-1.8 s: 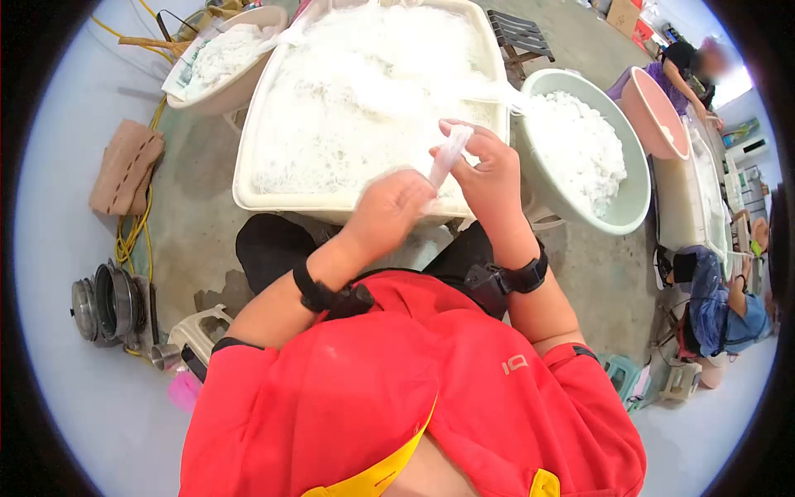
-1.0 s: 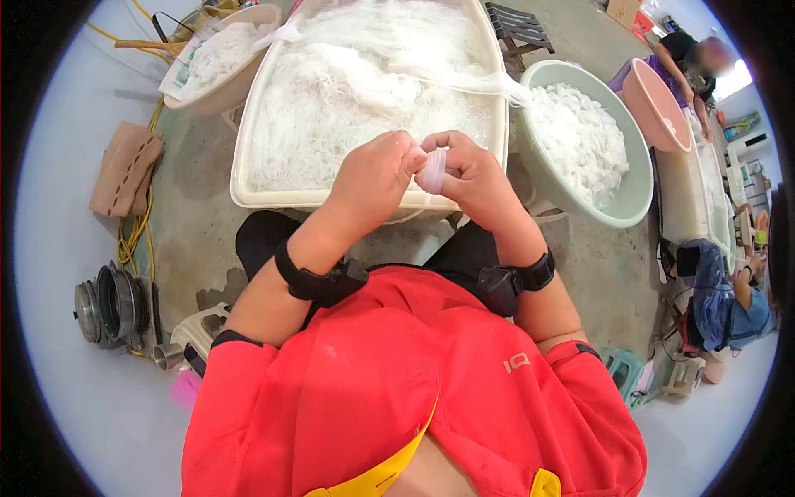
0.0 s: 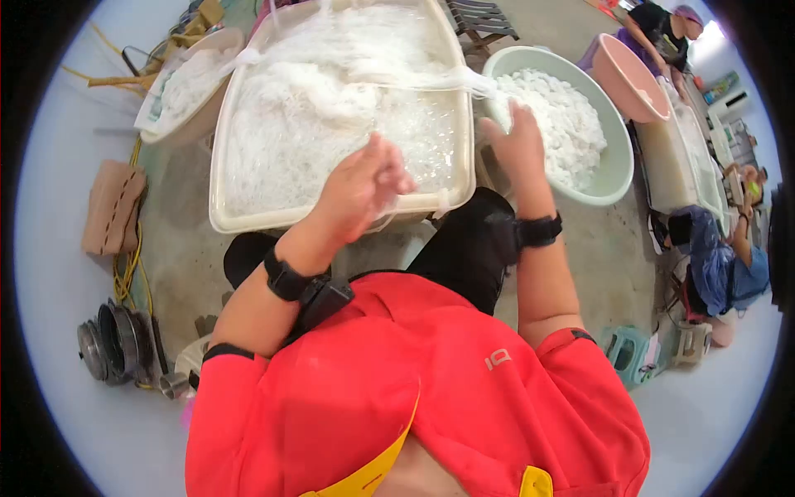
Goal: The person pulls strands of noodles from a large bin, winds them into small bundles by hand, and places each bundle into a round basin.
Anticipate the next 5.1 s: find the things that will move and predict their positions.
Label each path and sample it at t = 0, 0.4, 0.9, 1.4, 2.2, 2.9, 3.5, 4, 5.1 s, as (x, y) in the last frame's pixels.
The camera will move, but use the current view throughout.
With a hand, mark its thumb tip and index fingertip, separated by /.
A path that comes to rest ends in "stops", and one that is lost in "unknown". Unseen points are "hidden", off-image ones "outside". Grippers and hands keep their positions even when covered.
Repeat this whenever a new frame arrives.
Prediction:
white noodle bundle: hidden (407, 161) (427, 149) (413, 144) hidden hidden hidden hidden hidden
white noodle bundle: hidden hidden hidden hidden hidden (424, 144) (403, 158) (420, 140) (517, 108)
left hand: (371, 132)/(381, 170) (353, 145)/(380, 146) (414, 176)/(410, 202) (403, 169)/(413, 152) (379, 118)/(387, 161) (420, 169)/(421, 181) (394, 157)/(401, 151) (414, 182)/(399, 130) (384, 169)/(383, 184)
right hand: (485, 132)/(505, 115) (396, 164)/(393, 143) (425, 135)/(403, 129) (428, 132)/(418, 136) (427, 168)/(428, 141) (415, 146)/(397, 142) (403, 159)/(404, 158) (440, 129)/(430, 130) (527, 123)/(514, 134)

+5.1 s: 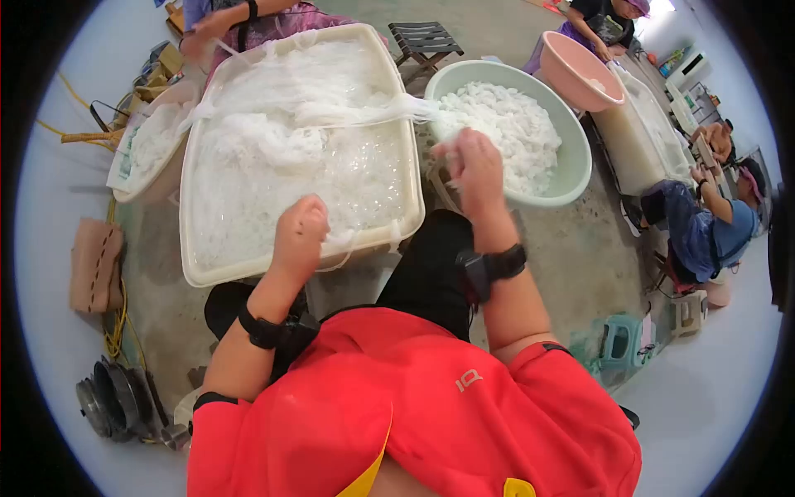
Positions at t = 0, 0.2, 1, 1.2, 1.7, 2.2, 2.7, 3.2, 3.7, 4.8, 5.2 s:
white noodle bundle: hidden hidden hidden hidden hidden hidden (360, 203) (370, 186) (347, 198) hidden hidden
white noodle bundle: hidden hidden hidden hidden hidden hidden hidden hidden hidden (349, 230) (362, 178)
left hand: (324, 213)/(327, 227) (323, 187)/(335, 220) (361, 217)/(365, 233) (345, 211)/(343, 235) (357, 234)/(359, 194) (326, 219)/(326, 235) (290, 167)/(325, 184) (365, 211)/(371, 231) (325, 186)/(340, 187) (279, 156)/(305, 180) (370, 211)/(368, 207)
right hand: (459, 142)/(449, 155) (412, 176)/(424, 155) (356, 186)/(340, 187) (361, 186)/(346, 193) (383, 152)/(374, 157) (457, 136)/(458, 140) (343, 211)/(333, 193) (367, 178)/(346, 180) (342, 195)/(340, 195) (344, 239)/(330, 218) (354, 181)/(355, 173)

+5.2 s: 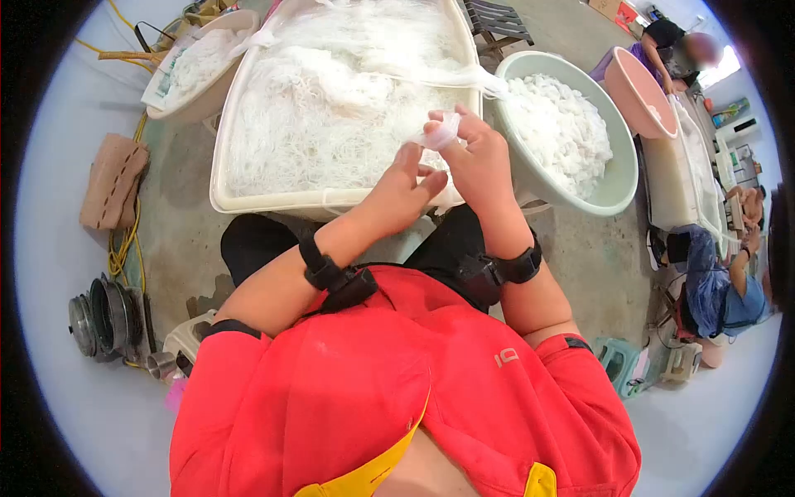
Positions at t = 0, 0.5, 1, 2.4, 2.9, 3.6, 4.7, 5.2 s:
white noodle bundle: (440, 133) (428, 154) (466, 137) hidden hidden hidden hidden hidden
white noodle bundle: hidden hidden hidden (453, 141) (431, 150) hidden hidden hidden
white noodle bundle: hidden hidden hidden hidden hidden hidden (451, 144) (436, 134)
left hand: (440, 169)/(434, 164) (414, 138)/(400, 149) (441, 188)/(452, 182) (446, 163)/(447, 181) (417, 129)/(426, 138) (405, 163)/(404, 178) (440, 168)/(441, 190) (421, 140)/(436, 138)
right hand: (434, 133)/(435, 126) (424, 149)/(420, 151) (492, 100)/(482, 98) (452, 131)/(431, 129) (428, 147)/(421, 144) (521, 121)/(518, 124) (449, 131)/(428, 126) (454, 124)/(447, 128)

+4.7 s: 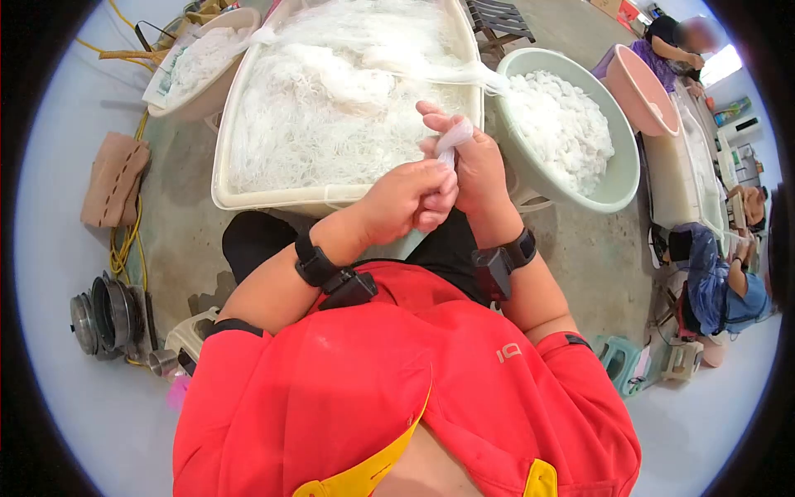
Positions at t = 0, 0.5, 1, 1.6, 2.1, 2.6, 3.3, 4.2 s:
white noodle bundle: (452, 139) (437, 129) (485, 115) hidden hidden hidden hidden hidden
left hand: (441, 163)/(442, 185) (422, 135)/(436, 133) (418, 175)/(415, 191) (324, 100)/(329, 115) (238, 60)/(253, 77) unknown
right hand: (450, 126)/(429, 121) (454, 119)/(447, 123) (497, 112)/(491, 121) (424, 161)/(414, 151) (393, 111)/(388, 116) (379, 137)/(382, 143) (433, 45)/(429, 58) (425, 126)/(415, 118)

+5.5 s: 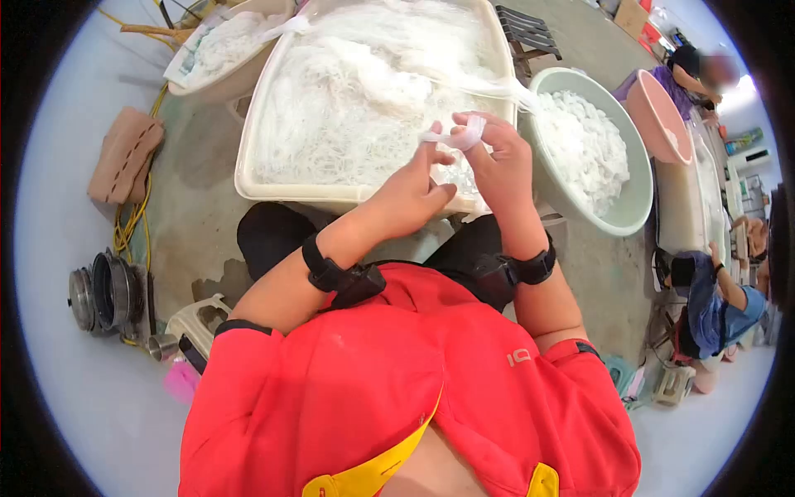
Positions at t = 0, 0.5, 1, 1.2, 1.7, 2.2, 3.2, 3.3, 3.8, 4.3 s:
white noodle bundle: (462, 137) (473, 147) (460, 150) (489, 133) (457, 140) (490, 160) hidden hidden hidden hidden
white noodle bundle: hidden hidden hidden hidden hidden hidden (484, 148) (477, 153) (476, 169) (504, 146)
left hand: (450, 188)/(448, 148) (467, 174)/(468, 197) (450, 148)/(451, 149) (466, 192)/(454, 139) (448, 145)/(438, 137) (457, 187)/(451, 204) (476, 199)/(470, 188) (476, 188)/(469, 183) (468, 157)/(455, 169) (478, 199)/(482, 179)
right hand: (464, 136)/(454, 125) (475, 129)/(453, 124) (466, 141)/(456, 143) (515, 115)/(500, 114) (490, 136)/(471, 137) (510, 135)/(502, 146) (479, 151)/(481, 138) (478, 151)/(470, 143) (471, 167)/(464, 167) (532, 118)/(519, 116)

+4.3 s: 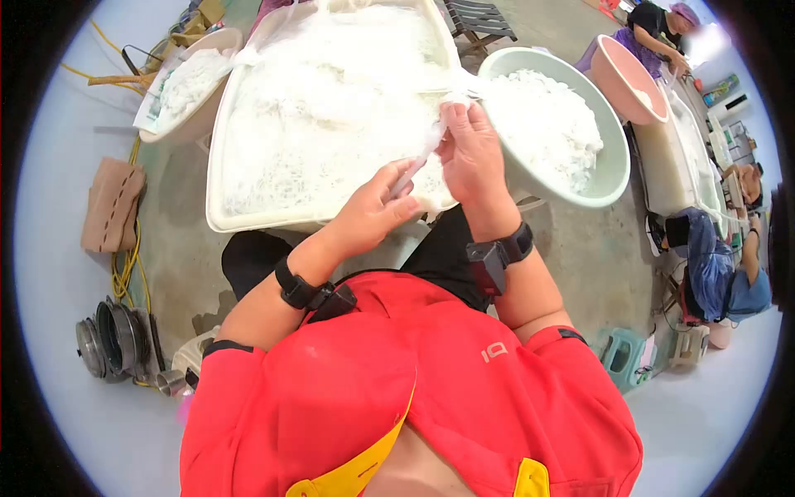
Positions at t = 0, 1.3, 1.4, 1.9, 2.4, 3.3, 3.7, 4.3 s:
white noodle bundle: hidden (407, 148) (412, 146) (403, 164) (433, 132) hidden hidden hidden
white noodle bundle: hidden hidden hidden hidden hidden (388, 182) (402, 137) (404, 156)
left hand: (414, 198)/(419, 177) (414, 176)/(418, 177) (411, 166)/(418, 179) (392, 146)/(379, 160) (417, 187)/(427, 181) (326, 120)/(357, 135) (412, 174)/(412, 167) (384, 150)/(378, 169)
right hand: (456, 104)/(444, 105) (405, 149)/(404, 141) (411, 145)/(398, 142) (394, 166)/(399, 171) (454, 102)/(444, 104) (375, 193)/(367, 178) (401, 138)/(397, 135) (397, 155)/(392, 154)

